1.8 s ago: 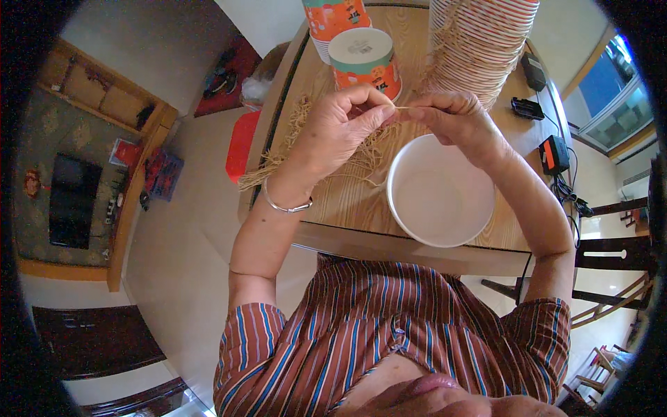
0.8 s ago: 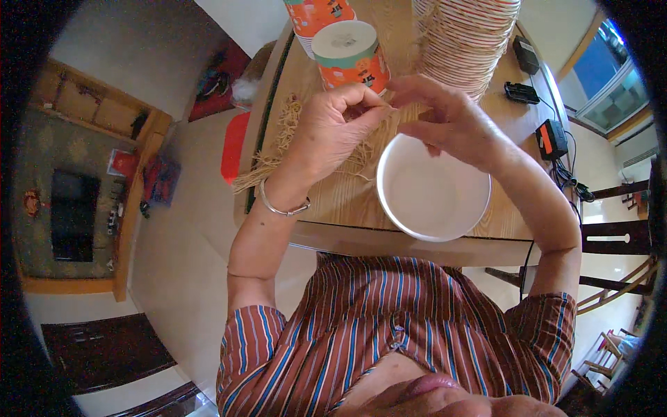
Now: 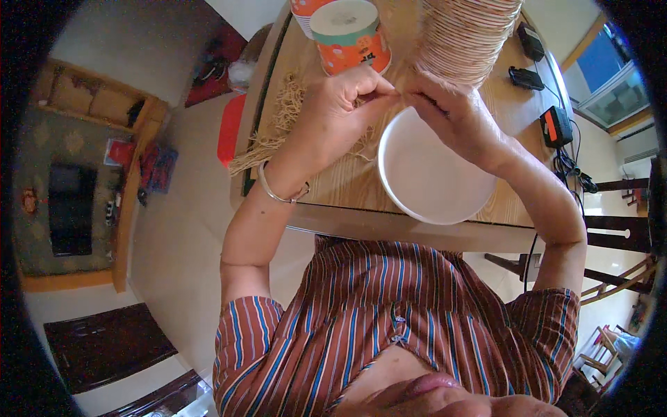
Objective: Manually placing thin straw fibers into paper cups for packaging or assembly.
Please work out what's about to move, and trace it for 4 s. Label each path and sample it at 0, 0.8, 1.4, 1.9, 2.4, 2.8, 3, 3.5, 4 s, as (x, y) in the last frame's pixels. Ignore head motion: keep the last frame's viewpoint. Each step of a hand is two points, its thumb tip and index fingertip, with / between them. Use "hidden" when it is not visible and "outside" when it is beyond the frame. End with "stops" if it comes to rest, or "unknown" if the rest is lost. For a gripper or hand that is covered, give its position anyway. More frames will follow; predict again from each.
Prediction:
single tan twine strand: (403, 96) (400, 108) (399, 115) (400, 124) (406, 144) (416, 144) stops
left hand: (393, 99)/(391, 95) (388, 118)/(390, 106) (387, 122)/(386, 112) (387, 127)/(386, 122) (370, 155)/(376, 147) (348, 185)/(352, 175) (356, 195)/(357, 183) (361, 200)/(360, 186) (363, 200)/(363, 185)
right hand: (410, 100)/(410, 94) (408, 114)/(403, 110) (407, 116)/(410, 131) (410, 127)/(412, 127) (410, 151)/(406, 151) (399, 179)/(405, 178) (396, 180)/(401, 180) (395, 186)/(398, 184) (392, 184)/(395, 185)

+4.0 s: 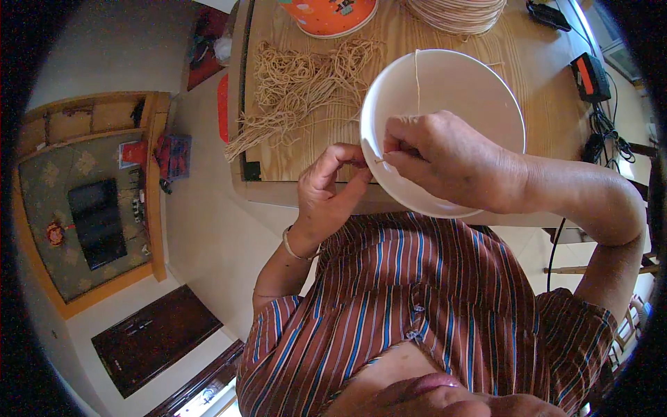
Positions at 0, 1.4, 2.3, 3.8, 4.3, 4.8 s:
single tan twine strand: (419, 106) (390, 157) (409, 112) (386, 124) (383, 130) (386, 143)
left hand: (367, 172)/(364, 155) (348, 162)/(346, 156) (374, 123)/(373, 110) (395, 169)/(404, 159) (399, 175)/(400, 167) (387, 164)/(384, 156)
right hand: (395, 157)/(401, 156) (406, 158)/(405, 146) (402, 161)/(394, 141) (392, 131)/(405, 152) (388, 139)/(394, 154) (393, 152)/(392, 148)

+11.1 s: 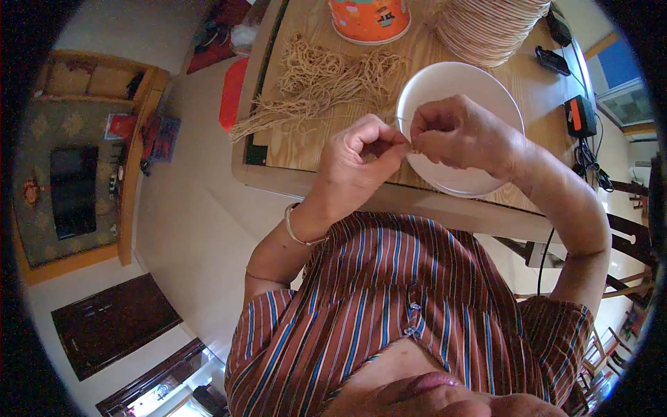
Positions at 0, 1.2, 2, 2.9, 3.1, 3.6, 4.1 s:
open paper tub with white interior: (461, 129) (467, 126) (469, 124) stops
single tan twine strand: (406, 136) (411, 129) (411, 129) (415, 130) (415, 124) (417, 141) (420, 149)
left hand: (402, 149)/(400, 147) (406, 146)/(408, 142) (406, 155)/(407, 146) (403, 148)/(403, 140) (404, 144)/(402, 132) (423, 153)/(417, 141) (419, 157)/(422, 143)
right hand: (419, 141)/(423, 143) (420, 143)/(428, 140) (421, 139)/(430, 138) (422, 116)/(427, 124) (425, 119)/(428, 124) (413, 129)/(414, 134) (427, 132)/(411, 108)

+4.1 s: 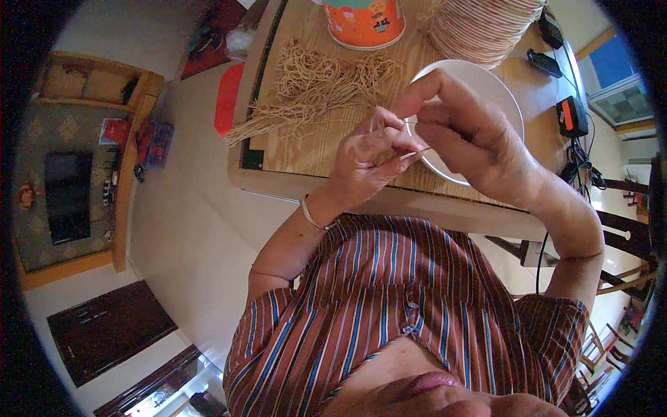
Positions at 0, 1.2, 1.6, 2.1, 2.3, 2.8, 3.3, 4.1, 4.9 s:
open paper tub with white interior: (465, 123) (429, 129) stops
single tan twine strand: (416, 151) (463, 197) (449, 90) (491, 107) (487, 96) (488, 99) (478, 104) (441, 99) (438, 97)
left hand: (415, 159)/(418, 145) (441, 207)/(450, 192) (437, 95)/(430, 51) (411, 87)/(423, 83) (411, 77)/(421, 62) (451, 120)/(461, 122) (440, 108)/(453, 95) (425, 104)/(426, 92) (435, 76)/(423, 114)
right hand: (424, 133)/(408, 111) (575, 18)/outside (466, 5)/(476, 59) (499, 57)/(499, 96) (490, 57)/(497, 97) (502, 58)/(514, 97) (508, 86)/(504, 67) (446, 105)/(453, 98) (446, 103)/(450, 106)

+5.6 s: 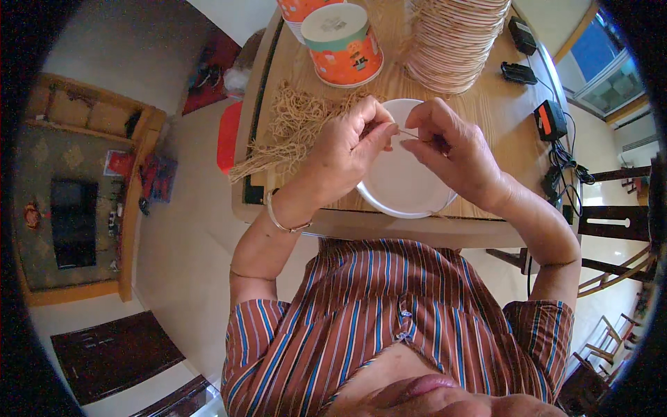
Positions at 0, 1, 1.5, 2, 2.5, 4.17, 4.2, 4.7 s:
open paper tub with white interior: (406, 158) (405, 157) (432, 167) (447, 176) stops
single tan twine strand: (410, 133) (408, 133) (415, 136) (456, 131) stops
left hand: (394, 129)/(391, 132) (367, 109)/(365, 101) (379, 145)/(379, 126) (395, 175)/(392, 145) (386, 162)/(392, 146) (386, 163)/(388, 155) stops
right hand: (413, 140)/(418, 134) (414, 140)/(416, 135) (422, 140)/(425, 138) (421, 163)/(425, 161) (414, 161)/(420, 160) (412, 155)/(417, 158) stops

